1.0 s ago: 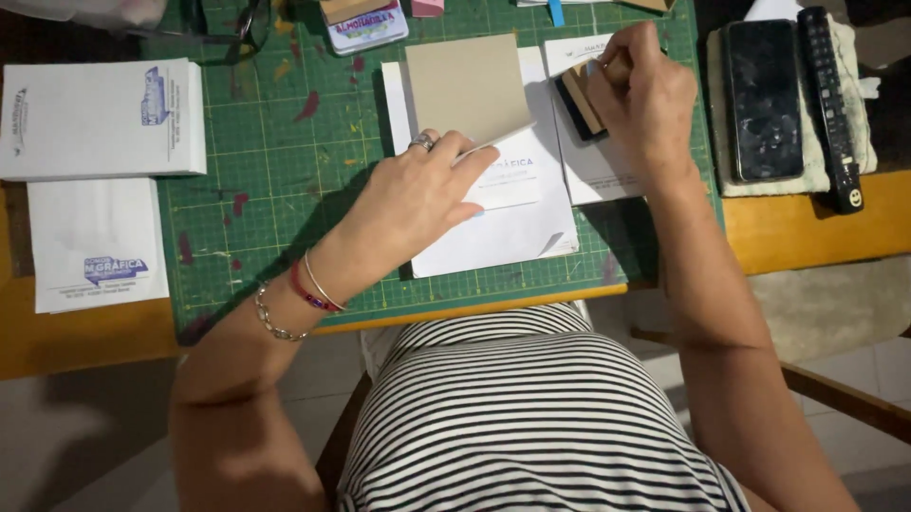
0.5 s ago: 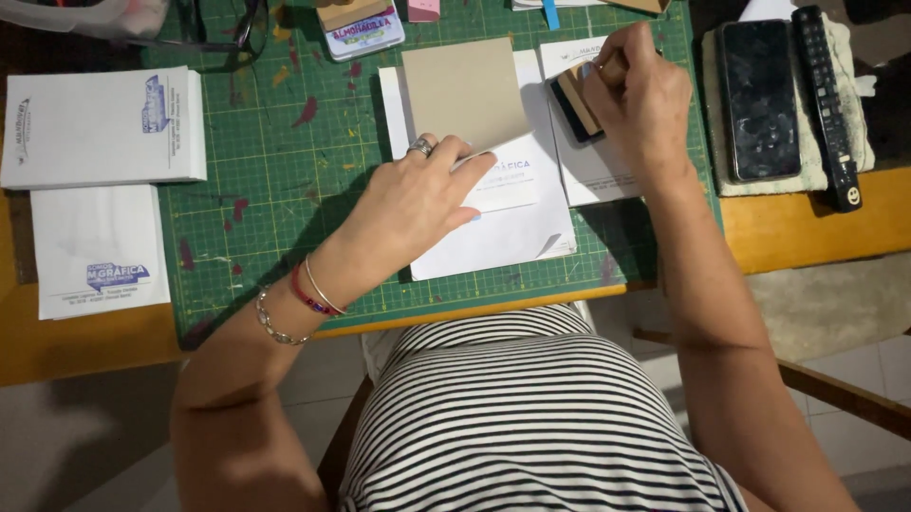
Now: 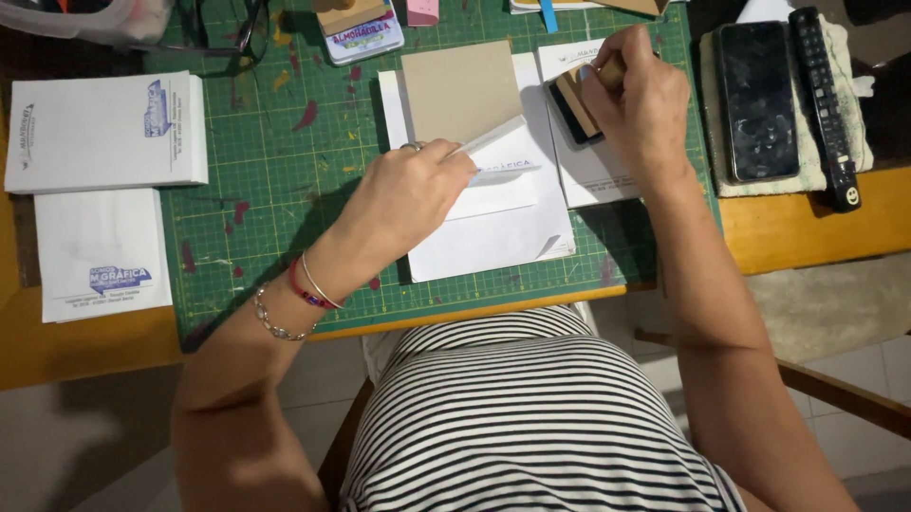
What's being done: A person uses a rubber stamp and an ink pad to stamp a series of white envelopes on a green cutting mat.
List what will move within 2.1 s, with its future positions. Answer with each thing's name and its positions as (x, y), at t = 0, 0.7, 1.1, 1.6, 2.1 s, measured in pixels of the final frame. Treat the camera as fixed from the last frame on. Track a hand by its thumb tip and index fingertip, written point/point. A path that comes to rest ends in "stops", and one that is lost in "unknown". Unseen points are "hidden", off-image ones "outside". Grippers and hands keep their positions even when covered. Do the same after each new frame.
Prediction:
white stamped envelope: (492, 165) (487, 147) (485, 147) (482, 144) (487, 135)
left hand: (457, 167)/(447, 185) (456, 158)/(443, 172) (471, 169)/(448, 168) (470, 169)/(444, 167) (474, 166)/(464, 161)
right hand: (592, 71)/(610, 62) (596, 74)/(612, 59) (590, 73)/(611, 59) (586, 81)/(584, 72) (515, 132)/(520, 121)

